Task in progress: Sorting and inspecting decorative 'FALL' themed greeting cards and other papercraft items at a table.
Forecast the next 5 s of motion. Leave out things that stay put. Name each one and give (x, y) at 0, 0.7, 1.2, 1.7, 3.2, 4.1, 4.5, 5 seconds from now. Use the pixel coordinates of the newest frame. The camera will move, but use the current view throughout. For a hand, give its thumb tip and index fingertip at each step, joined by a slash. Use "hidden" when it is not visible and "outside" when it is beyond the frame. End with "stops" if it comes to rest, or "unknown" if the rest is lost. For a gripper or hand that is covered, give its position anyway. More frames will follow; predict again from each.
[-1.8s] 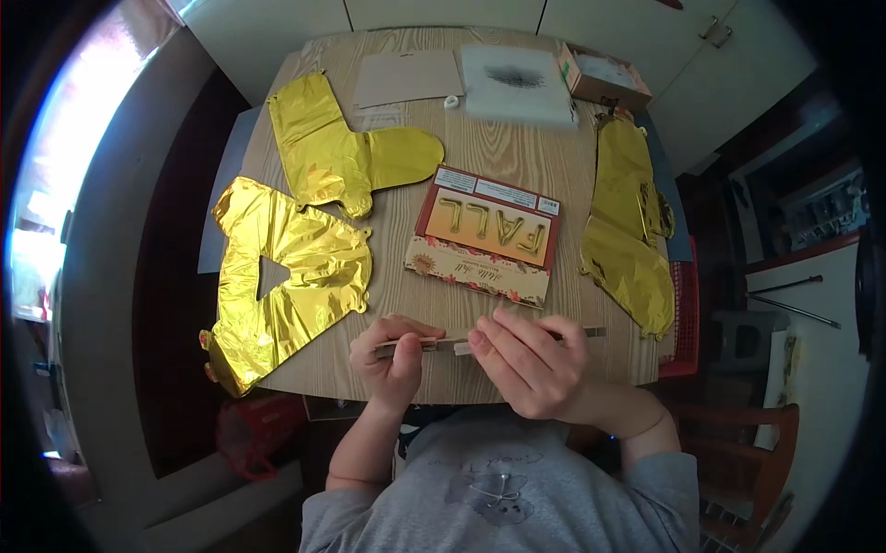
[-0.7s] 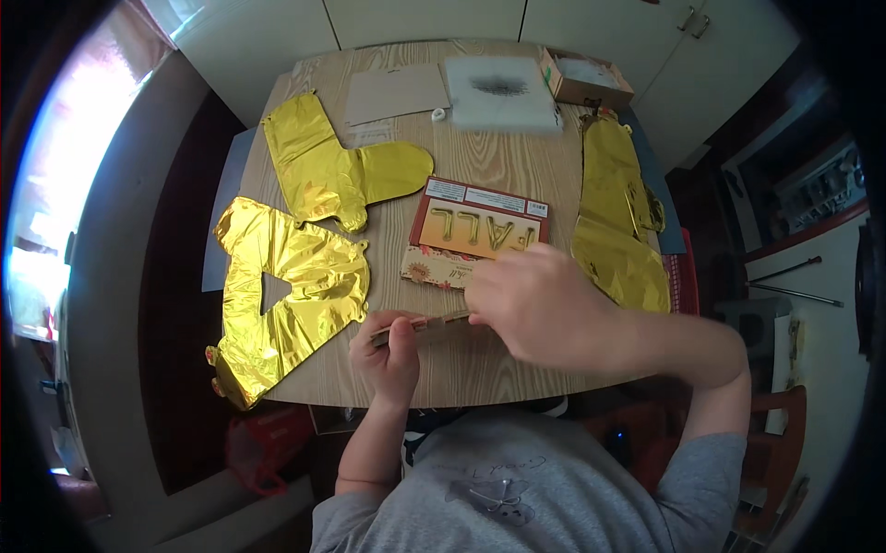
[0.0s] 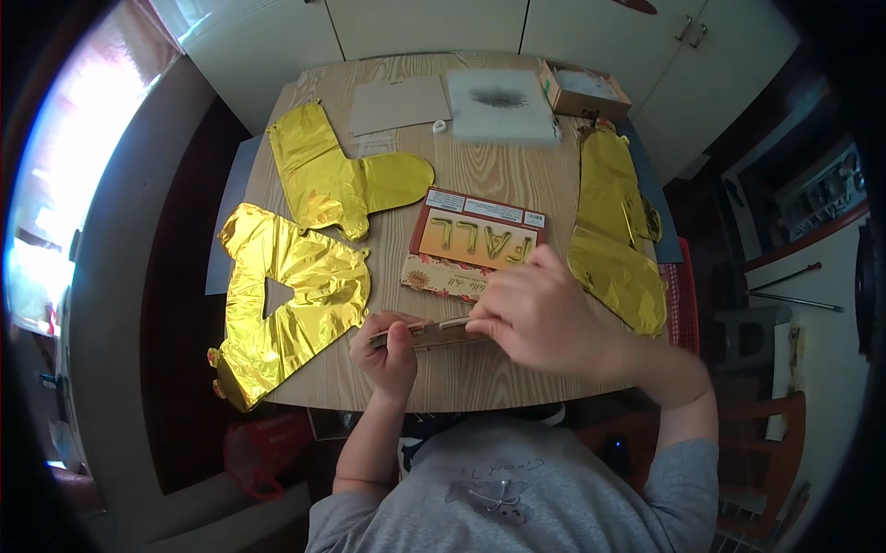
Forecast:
left hand: (397, 320)/(406, 325) (402, 319)/(409, 323) (403, 315)/(410, 319) (400, 313)/(409, 318) (447, 324)/(425, 304) (444, 328)/(420, 324) (443, 333)/(419, 327) (447, 337)/(421, 327)
right hand: (481, 325)/(491, 320) (460, 319)/(469, 311) (461, 299)/(465, 294) (475, 303)/(477, 295) (338, 467)/(315, 459) (450, 344)/(435, 326) (438, 345)/(440, 331) (425, 330)/(438, 320)

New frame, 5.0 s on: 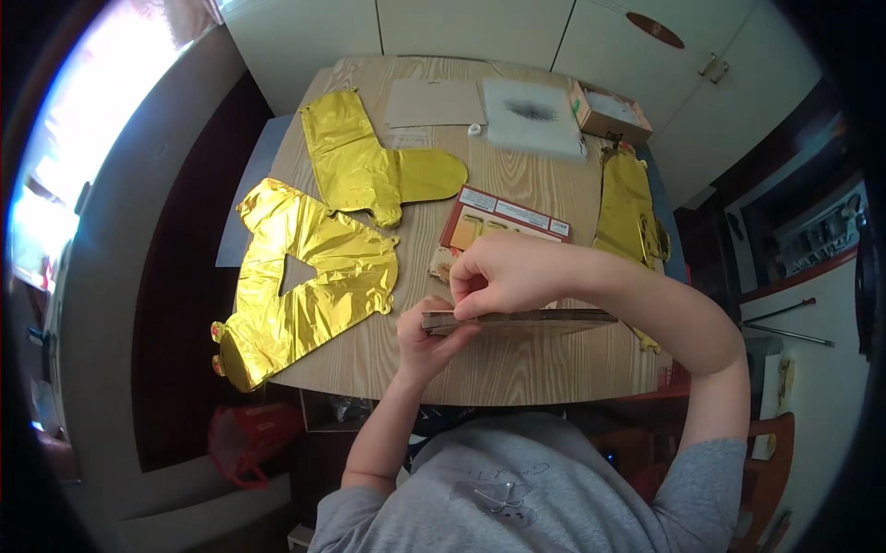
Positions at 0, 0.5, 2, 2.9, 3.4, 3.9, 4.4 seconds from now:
left hand: (478, 327)/(453, 315) (479, 325)/(452, 313) (482, 327)/(457, 316) (490, 333)/(467, 318) (493, 322)/(473, 306) (478, 332)/(459, 315) (478, 334)/(483, 308)
right hand: (467, 314)/(478, 306) (468, 296)/(476, 294) (480, 319)/(483, 307) (496, 327)/(489, 314) (537, 404)/(528, 398) (534, 325)/(536, 303) (531, 336)/(536, 317)

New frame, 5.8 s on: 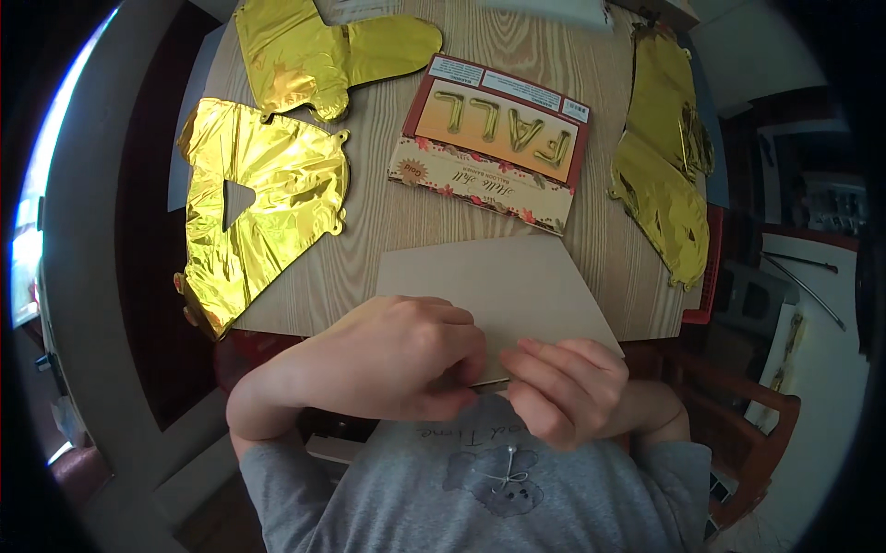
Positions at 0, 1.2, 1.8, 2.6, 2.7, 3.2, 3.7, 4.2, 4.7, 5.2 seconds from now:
stack of brown cardboard cards: (496, 297) (465, 302) (452, 262) (471, 263) (478, 256) (482, 260) (478, 261) (478, 271) (511, 276) (527, 276)
left hand: (460, 401)/(456, 376) (442, 448)/(449, 440) (383, 291)/(341, 226) (416, 280)/(415, 254) (417, 276)/(414, 253) (414, 280)/(410, 255) (417, 279)/(416, 258) (379, 302)/(363, 279) (487, 297)/(501, 275) (480, 276)/(487, 267)
right hand: (516, 387)/(527, 390) (495, 328)/(517, 297) (481, 279)/(498, 240) (507, 270)/(512, 256) (549, 264)/(559, 245) (537, 279)/(551, 267) (520, 279)/(519, 250) (523, 283)/(559, 267) (523, 266)/(542, 259) (521, 264)/(527, 251)

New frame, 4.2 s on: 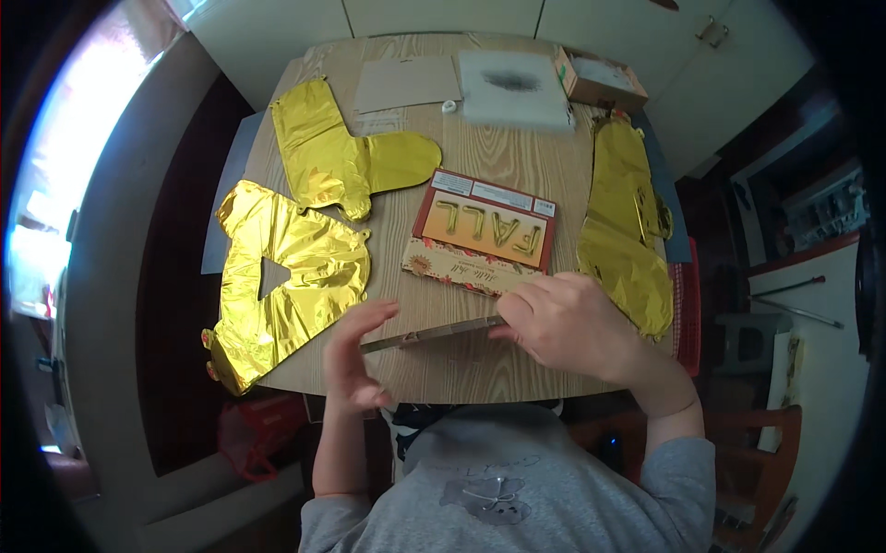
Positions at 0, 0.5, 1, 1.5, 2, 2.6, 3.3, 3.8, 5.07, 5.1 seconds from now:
stack of brown cardboard cards: (471, 326) (494, 327) (505, 328) (510, 327) (511, 328) (469, 327) stops
left hand: (402, 347)/(392, 329) (477, 340)/(485, 321) (472, 325)/(476, 317) (476, 327)/(477, 318) (467, 327)/(474, 321) (393, 350)/(392, 328) (400, 356)/(406, 342) (400, 352)/(403, 343) (381, 355)/(385, 347) (385, 357)/(391, 349)
right hand: (503, 333)/(527, 319) (503, 323)/(516, 316) (501, 322)/(506, 313) (500, 324)/(503, 320) (498, 325)/(509, 323) (501, 330)/(519, 319) (440, 347)/(450, 340) stops

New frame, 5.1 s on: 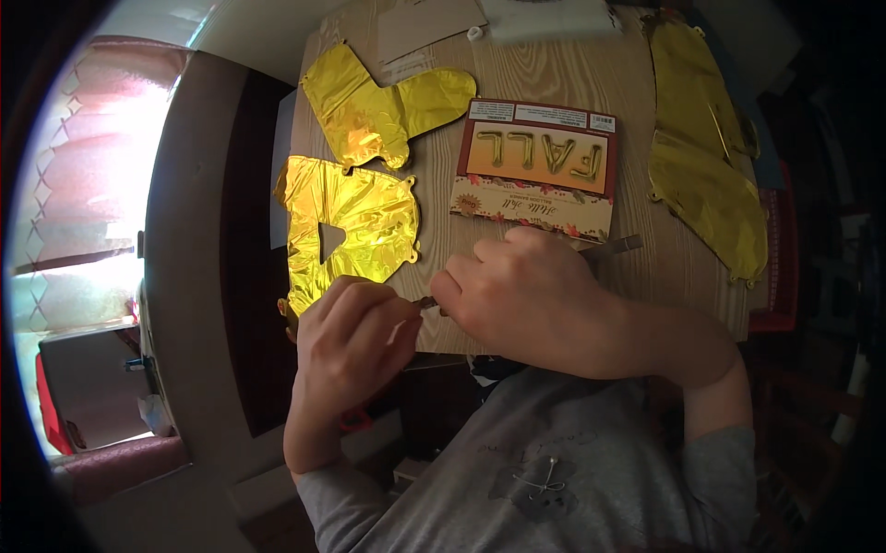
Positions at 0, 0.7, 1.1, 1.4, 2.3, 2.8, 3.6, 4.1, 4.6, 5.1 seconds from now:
stack of brown cardboard cards: (505, 281) (510, 281) (509, 277) (499, 274) (470, 298) (460, 302) (467, 299) (467, 301) (489, 294) (468, 304)
left hand: (406, 317)/(404, 310) (417, 312)/(414, 302) (410, 298)/(404, 288) (379, 296)/(370, 286) (470, 310)/(453, 287) (471, 313)/(454, 294) stops
right hand: (470, 302)/(475, 294) (468, 302)/(475, 297) (466, 293)/(476, 290) (469, 289)/(475, 286) (449, 313)/(445, 294) (453, 310)/(449, 298) (457, 304)/(442, 290) (452, 305)/(447, 297) (511, 347)/(497, 339) (455, 322)/(445, 312)

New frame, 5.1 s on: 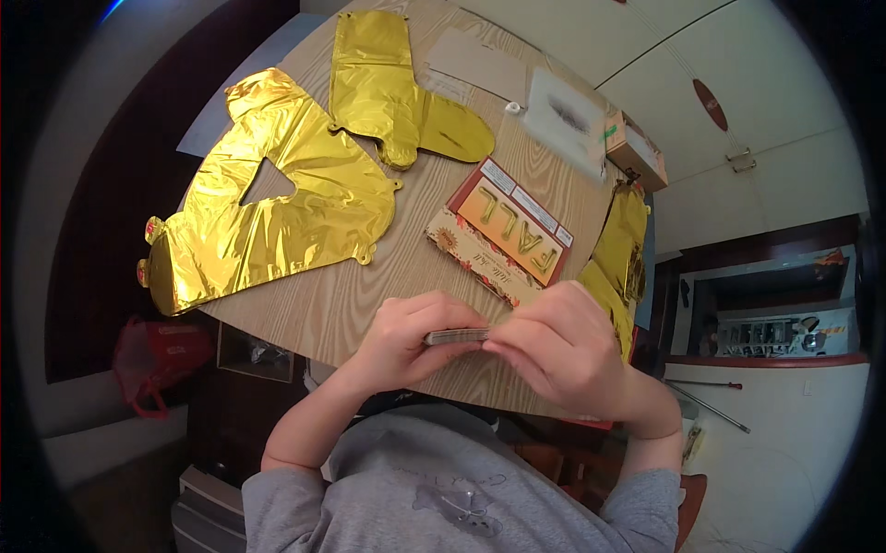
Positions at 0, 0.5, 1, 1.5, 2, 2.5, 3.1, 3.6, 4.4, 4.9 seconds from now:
right hand: (501, 349)/(510, 337) (492, 345)/(506, 328) (513, 345)/(515, 333) (516, 349)/(518, 341) (520, 339)/(526, 328) (519, 354)/(532, 352) (527, 337)/(534, 328) (512, 346)/(520, 338) (537, 344)/(541, 328) (529, 357)/(535, 351)

